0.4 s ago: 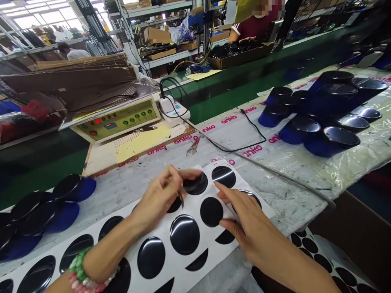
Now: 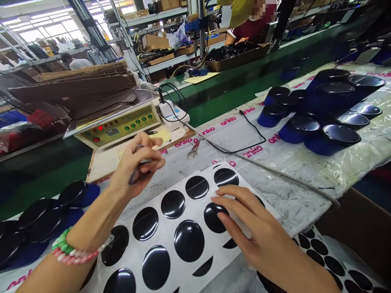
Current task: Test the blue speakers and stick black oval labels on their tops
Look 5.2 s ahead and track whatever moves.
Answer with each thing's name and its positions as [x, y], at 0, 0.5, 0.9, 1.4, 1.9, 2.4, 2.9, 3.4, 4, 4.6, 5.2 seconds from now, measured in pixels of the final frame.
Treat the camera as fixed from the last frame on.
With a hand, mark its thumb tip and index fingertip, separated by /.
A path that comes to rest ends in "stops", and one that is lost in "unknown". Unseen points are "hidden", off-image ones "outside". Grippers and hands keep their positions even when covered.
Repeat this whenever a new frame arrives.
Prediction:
small black tweezers: [137, 169] hidden hidden hidden hidden [162, 210] hidden hidden [149, 216] hidden hidden
left hand: [163, 152]/[152, 151] [199, 179]/[201, 182] [201, 182]/[204, 181] [200, 180]/[201, 182] [201, 184]/[203, 185] [178, 196]/[163, 212] [181, 195]/[185, 194] [178, 198]/[183, 194] [164, 206]/[153, 217] [192, 220]/[198, 217] [190, 225]/[198, 214]
right hand: [225, 214]/[211, 201] [211, 215]/[201, 199] [212, 215]/[202, 200] [211, 218]/[203, 202] [211, 217]/[206, 188] [207, 217]/[203, 179] [193, 220]/[186, 192] [193, 217]/[187, 191] [198, 210]/[187, 191] [207, 204]/[189, 189] [205, 203]/[191, 188]

